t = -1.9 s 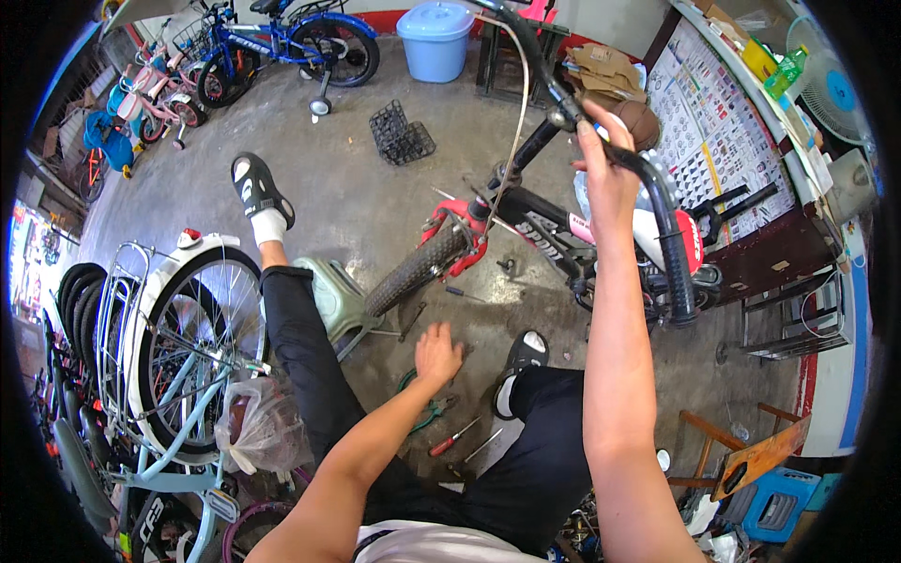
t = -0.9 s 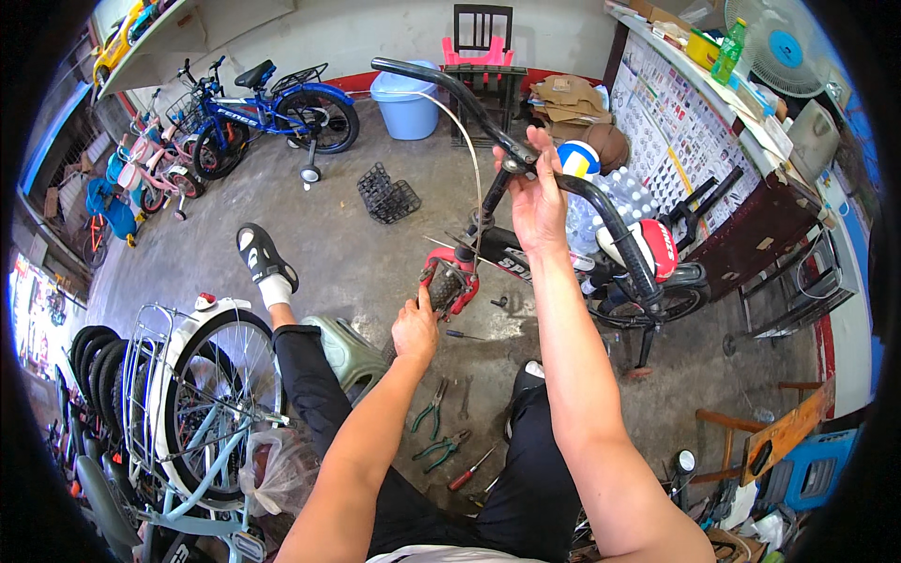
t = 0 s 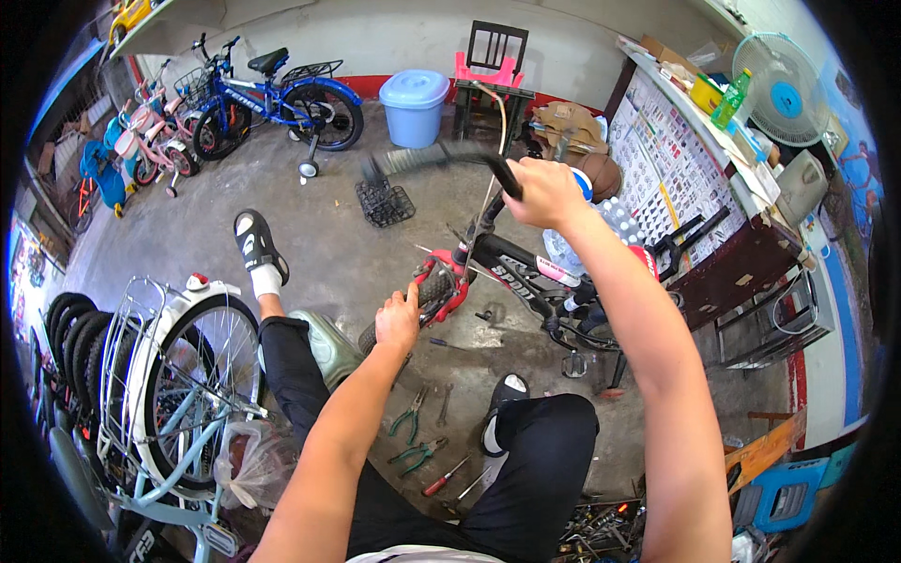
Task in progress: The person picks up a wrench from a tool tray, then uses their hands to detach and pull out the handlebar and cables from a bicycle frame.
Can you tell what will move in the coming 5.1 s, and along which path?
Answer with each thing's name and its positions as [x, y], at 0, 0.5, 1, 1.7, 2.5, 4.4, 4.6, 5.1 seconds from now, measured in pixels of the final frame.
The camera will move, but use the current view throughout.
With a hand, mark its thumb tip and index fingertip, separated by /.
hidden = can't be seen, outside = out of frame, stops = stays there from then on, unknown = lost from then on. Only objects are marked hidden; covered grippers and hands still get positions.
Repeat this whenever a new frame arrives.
black handlebar with stem: [518, 190] [501, 179] [511, 177] [516, 181] [501, 172] [517, 181] [528, 186] [528, 186]
left hand: [418, 312]/[410, 286] [421, 315]/[412, 288] [429, 315]/[420, 289] [422, 314]/[415, 288] [393, 309]/[394, 281] [451, 329]/[453, 317] [607, 304]/[608, 286] [659, 409]/[660, 394]
right hand: [502, 194]/[508, 178] [494, 196]/[506, 199] [496, 178]/[509, 195] [514, 198]/[501, 187] [501, 185]/[510, 176] [606, 272]/[618, 216] [633, 426]/[639, 411] [551, 483]/[556, 486]

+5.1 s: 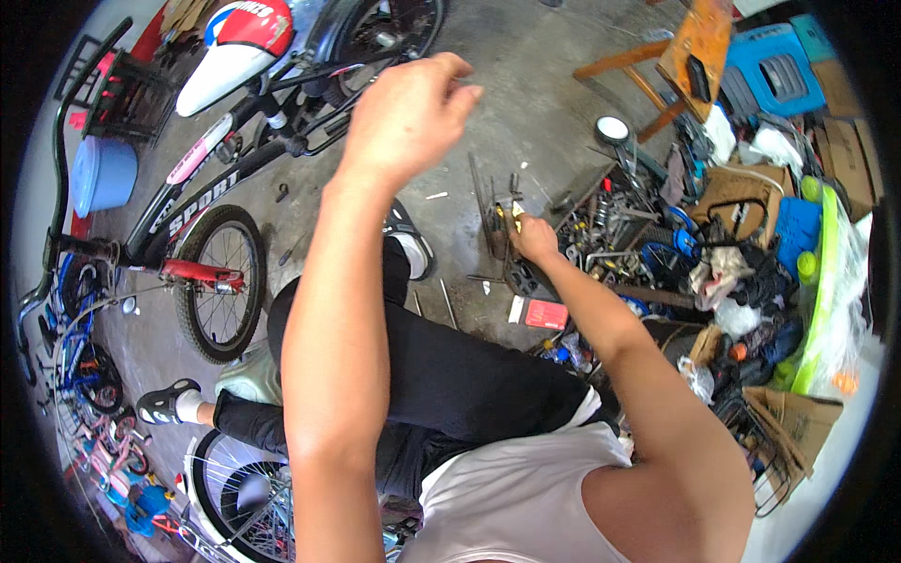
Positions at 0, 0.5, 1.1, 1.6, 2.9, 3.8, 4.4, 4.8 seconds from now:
black handlebar with stem: [51, 253] [51, 253] [51, 253] [63, 221] [74, 203] [75, 195] [78, 188] [76, 186]
black and red child's bicycle: [225, 176] [225, 176] [225, 176] [212, 181] [194, 202] [181, 226] [164, 244] [145, 259]
claw hammer with wooden handle: [512, 225] [517, 195] [231, 270] [219, 325] [220, 289] [233, 284] [250, 270] [136, 240]
left hand: [472, 92]/[456, 72] [414, 104]/[406, 92] [172, 269]/[174, 235] [218, 325]/[227, 317] [188, 262]/[192, 267] [209, 272]/[217, 280] [237, 267]/[242, 275] [129, 259]/[146, 272]
right hand: [512, 232]/[521, 227] [513, 197]/[513, 202] [220, 293]/[186, 277] [89, 157]/[68, 153] [104, 143]/[84, 155] [107, 135]/[86, 146] [110, 130]/[88, 142] [111, 130]/[90, 139]

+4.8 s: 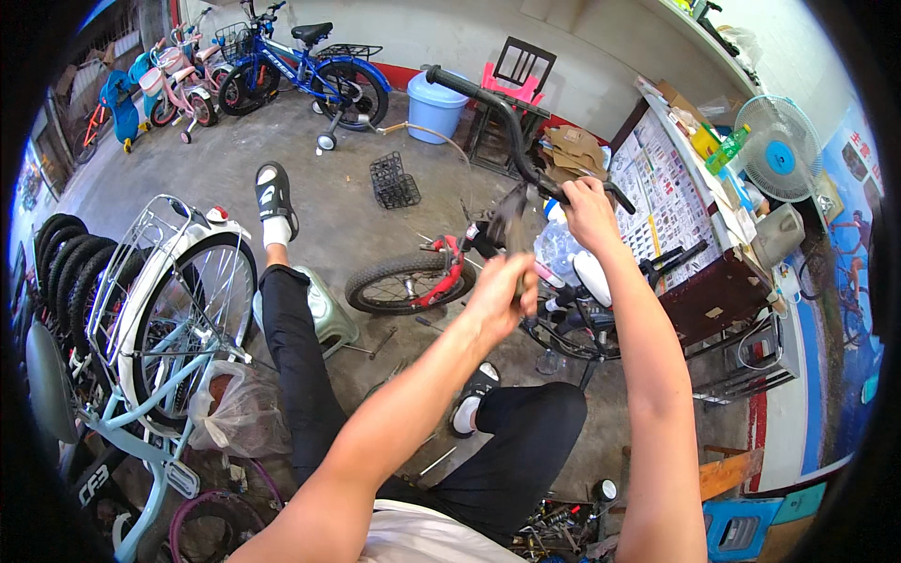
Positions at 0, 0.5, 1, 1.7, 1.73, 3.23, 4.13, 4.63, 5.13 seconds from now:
black handlebar with stem: [543, 183] [553, 184] [542, 182] [572, 166] [572, 168] [585, 239] [514, 233] [378, 153] [410, 114]
black and red child's bicycle: [512, 260] [515, 266] [512, 269] [542, 289] stops
claw hammer with wooden handle: [515, 246] [521, 242] [471, 293] [548, 246] [543, 244] [452, 385] stops
left hand: [528, 259]/[522, 274] [527, 239]/[520, 250] [503, 284]/[497, 294] [560, 239]/[549, 254] [561, 237]/[551, 251] [404, 376]/[395, 372] [447, 278]/[439, 257] [345, 268]/[338, 242] [363, 236]/[349, 208]
right hand: [568, 208]/[565, 189] [569, 206]/[568, 188] [567, 207]/[566, 192] [584, 203]/[586, 193] [583, 201]/[588, 193] [578, 266]/[588, 258] [538, 267]/[552, 249] [442, 224]/[440, 226] [474, 189]/[470, 187]

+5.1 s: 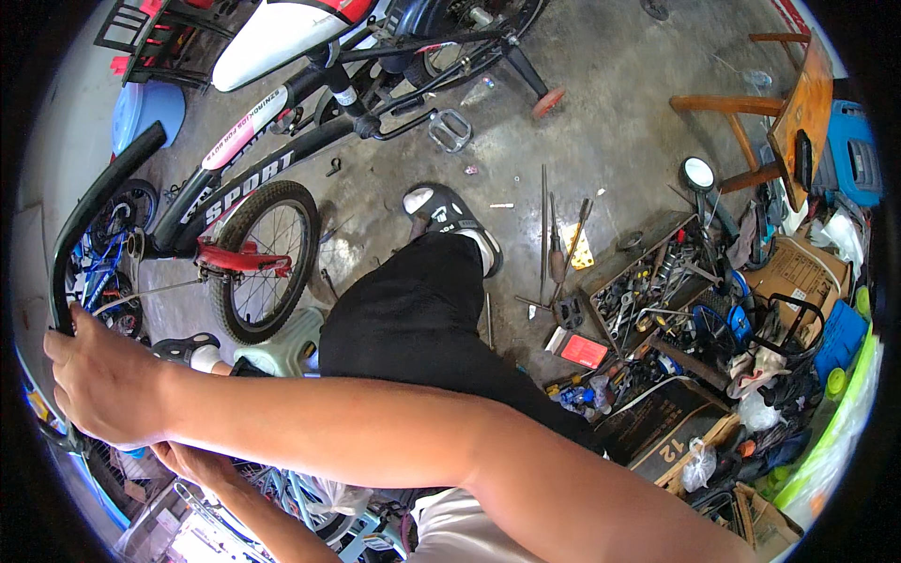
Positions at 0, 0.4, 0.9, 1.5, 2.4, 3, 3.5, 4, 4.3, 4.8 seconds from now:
black handlebar with stem: [63, 366] [64, 339] [87, 348] [185, 282] [195, 323] [243, 372] [295, 371] [352, 365] [353, 339] [340, 333]
left hand: [156, 418]/[143, 403] [126, 413]/[113, 395] [145, 412]/[132, 396] [235, 377]/[194, 371] [250, 385]/[229, 368] [202, 437]/[191, 405] [238, 432]/[237, 410] [296, 344]/[320, 357] [305, 311]/[322, 329] [325, 310]/[336, 338]
right hand: [79, 408]/[80, 389] [93, 342]/[83, 312] [120, 340]/[109, 313] [198, 306]/[203, 279] [199, 375]/[201, 324] [277, 391]/[237, 362] [326, 377]/[294, 353] [307, 228]/[308, 196] [442, 220]/[444, 203] [428, 134]/[424, 110]

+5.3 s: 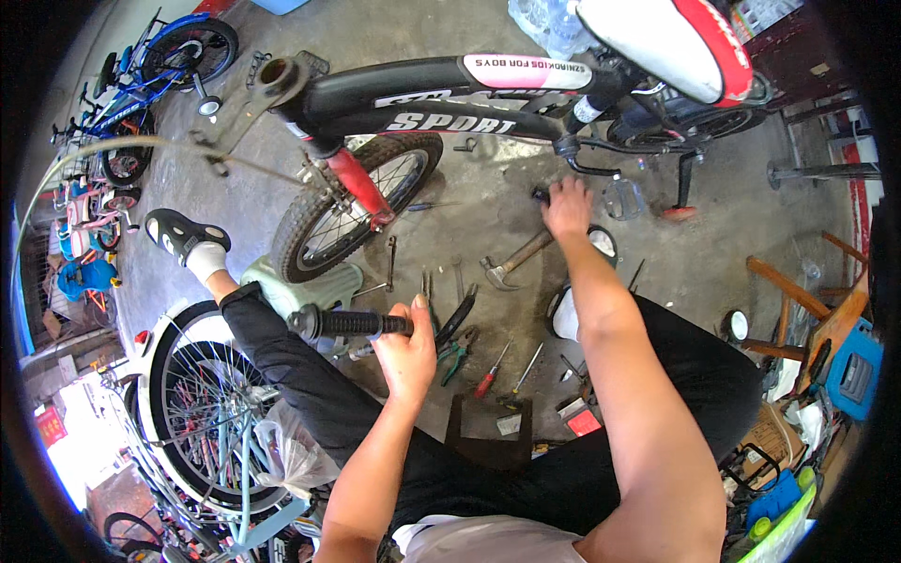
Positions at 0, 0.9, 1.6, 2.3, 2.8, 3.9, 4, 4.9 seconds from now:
black handlebar with stem: [429, 335] [352, 524] [349, 529] [355, 516] [385, 504] [411, 470] [407, 469] [374, 497]
black rubber handlebar grip: [542, 196] [642, 250] [602, 242] [646, 305] [647, 355] [645, 294] [631, 326] [553, 302]
left hand: [420, 300]/[413, 331] [247, 448]/[285, 473] [236, 458]/[274, 484] [239, 438]/[272, 469] [264, 419]/[293, 454] [278, 385]/[302, 422] [286, 382]/[308, 418] [245, 389]/[275, 421]
right hand: [547, 203]/[558, 190] [672, 263]/[656, 237] [625, 248]/[599, 236] [812, 187]/[667, 120] [780, 211]/[539, 206] [773, 161]/[588, 125] [753, 193]/[533, 163] [554, 343]/[564, 283]

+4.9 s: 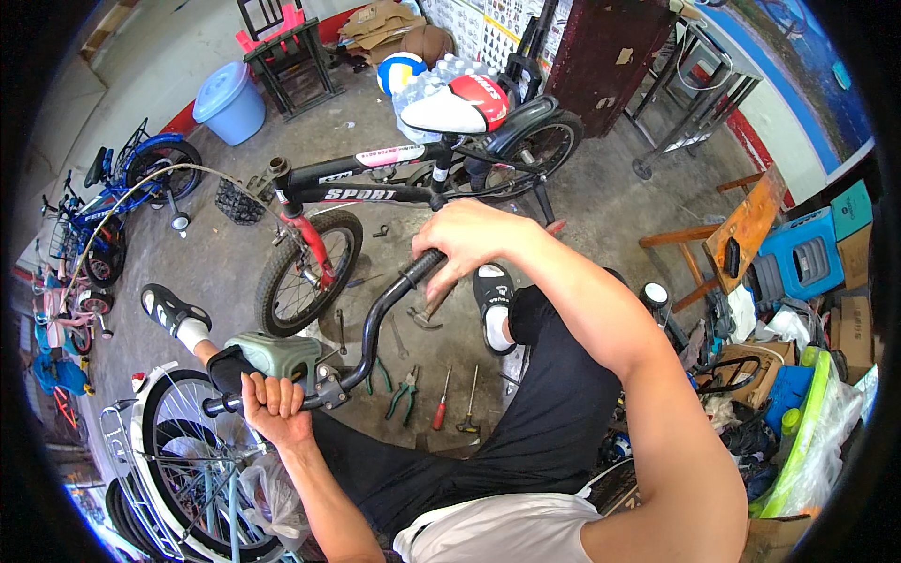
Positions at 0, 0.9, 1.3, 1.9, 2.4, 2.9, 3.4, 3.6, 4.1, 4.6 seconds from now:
black handlebar with stem: [331, 393] [370, 342] [584, 151] [629, 217] [584, 193] hidden hidden hidden hidden hidden
black and red child's bicycle: [373, 183] [373, 183] [373, 183] [373, 183] [373, 183] [373, 183] [340, 189] [344, 186] [369, 174] [368, 172]
black rubber handlebar grip: [424, 266] [453, 242] [676, 230] [607, 283] hidden hidden hidden hidden hidden hidden
left hand: [239, 375]/[260, 402] [235, 365]/[257, 351] [343, 334]/[356, 335] [396, 377]/[401, 382] [392, 360]/[387, 361] [361, 328]/[356, 322] [282, 319]/[263, 308] [292, 316]/[260, 303] [299, 314]/[285, 304] [322, 316]/[320, 313]
right hand: [432, 289]/[429, 257] [461, 250]/[456, 237] [652, 216]/[663, 224] [611, 259]/[608, 271] [535, 193]/[534, 198] [326, 155]/[334, 143] [274, 186]/[277, 156] [275, 174]/[285, 146] [261, 158]/[302, 130] [258, 151]/[296, 131]

